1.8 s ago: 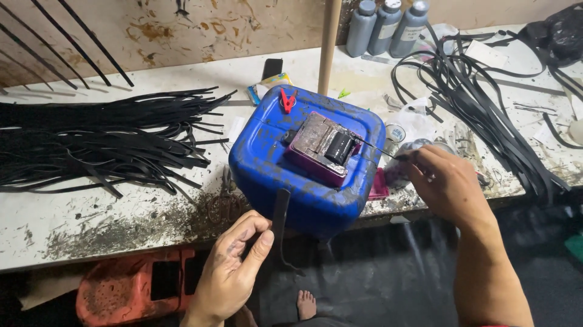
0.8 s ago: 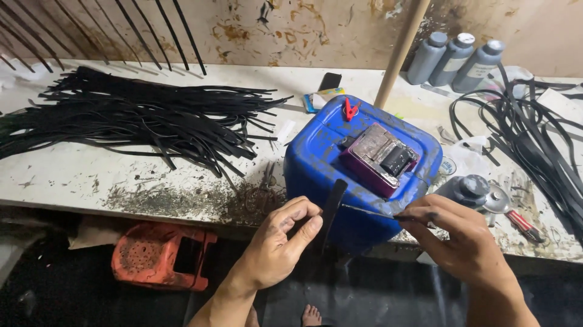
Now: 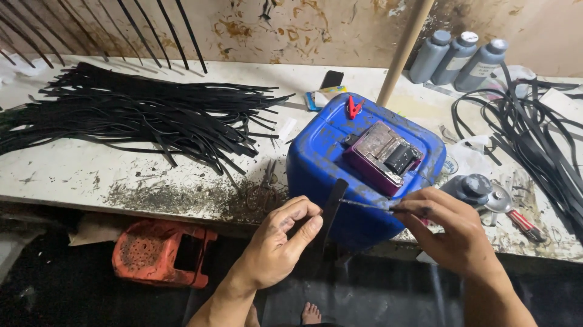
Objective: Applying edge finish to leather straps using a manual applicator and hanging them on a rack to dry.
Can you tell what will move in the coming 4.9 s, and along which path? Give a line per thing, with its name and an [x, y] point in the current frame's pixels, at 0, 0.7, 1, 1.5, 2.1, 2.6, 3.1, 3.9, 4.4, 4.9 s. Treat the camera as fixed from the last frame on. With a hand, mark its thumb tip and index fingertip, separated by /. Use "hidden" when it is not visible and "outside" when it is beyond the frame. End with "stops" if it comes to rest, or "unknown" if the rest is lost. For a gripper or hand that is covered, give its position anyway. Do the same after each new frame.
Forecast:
black leather strap: [327, 224] [293, 219] [277, 215] [263, 233] [252, 236] [242, 240] [195, 237] [73, 238] [37, 263] [29, 272]
thin metal applicator rod: [373, 206] [415, 132] [436, 108] [414, 111] [411, 126] [398, 126] [398, 126] hidden hidden hidden
left hand: [320, 217]/[319, 228] [284, 203]/[286, 206] [267, 205]/[269, 210] [247, 219]/[251, 221] [236, 222]/[236, 229] [200, 214]/[205, 222] [121, 232]/[129, 236] [90, 246]/[103, 258] [60, 264]/[68, 273] [43, 268]/[53, 272]
right hand: [397, 216]/[399, 212] [430, 153]/[432, 152] [439, 135]/[442, 131] [417, 132]/[421, 132] [416, 132]/[422, 133] [267, 266]/[294, 251] [221, 247]/[236, 249] [148, 264]/[159, 271] [132, 246]/[138, 262] [88, 254]/[88, 268]

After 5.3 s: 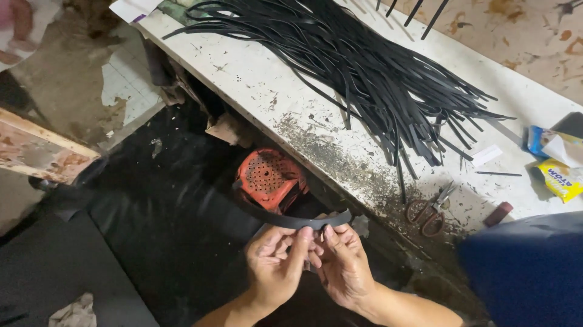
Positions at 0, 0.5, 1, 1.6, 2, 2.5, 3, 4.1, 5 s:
black leather strap: [296, 223] [294, 226] [296, 235] [296, 238] [294, 240] [287, 238] [283, 242] [293, 209] [240, 193]
left hand: [306, 235]/[307, 240] [275, 241]/[274, 243] [287, 247]/[289, 249] [289, 251]/[286, 259] [284, 251]/[288, 262] [259, 252]/[257, 276] [260, 257]/[266, 269] [212, 259]/[201, 260] [207, 224]/[204, 237]
right hand: [327, 227]/[319, 230] [325, 224]/[323, 237] [318, 233]/[311, 239] [319, 236]/[314, 238] [315, 239]/[311, 247] [327, 229]/[318, 231] [318, 236]/[309, 234] [395, 176]/[416, 165] [327, 164]/[344, 169]

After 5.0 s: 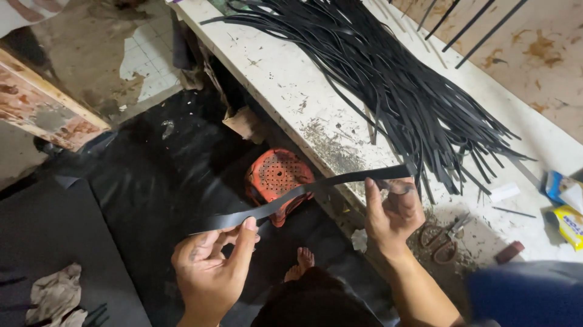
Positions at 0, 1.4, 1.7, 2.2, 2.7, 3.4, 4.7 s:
black leather strap: [287, 197] [293, 41] [297, 7] outside outside outside hidden
left hand: [253, 224]/[249, 237] [240, 39]/[238, 52] outside/[238, 8] unknown
right hand: [371, 181]/[393, 190] [371, 36]/[381, 37] [376, 12]/[385, 17] outside outside unknown

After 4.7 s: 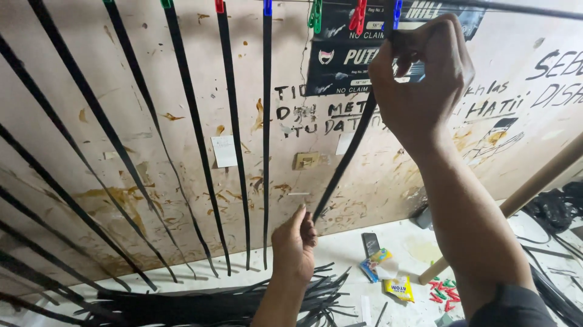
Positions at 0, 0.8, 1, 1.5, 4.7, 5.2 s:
black leather strap: [346, 159] [343, 135] [341, 136] [327, 129] [299, 130] [291, 126]
left hand: [301, 205]/[306, 211] [337, 52]/[334, 66] [335, 47]/[334, 65] [316, 48]/[315, 62] [298, 71]/[297, 61] [296, 82]/[293, 69]
right hand: [392, 42]/[407, 55] [339, 61]/[350, 72] [341, 63]/[348, 71] [353, 24]/[362, 31] unknown

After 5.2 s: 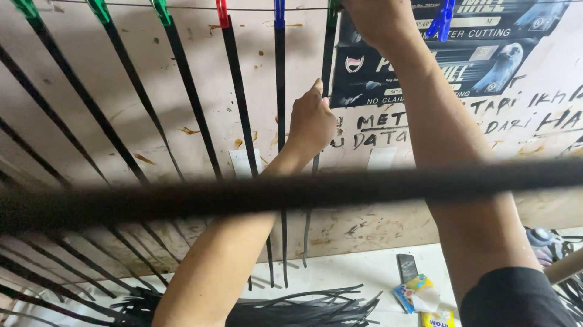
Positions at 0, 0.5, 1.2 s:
black leather strap: [317, 150] [318, 172] [324, 165]
left hand: [323, 101]/[320, 85] [327, 127]/[316, 102] [323, 240]/[317, 219]

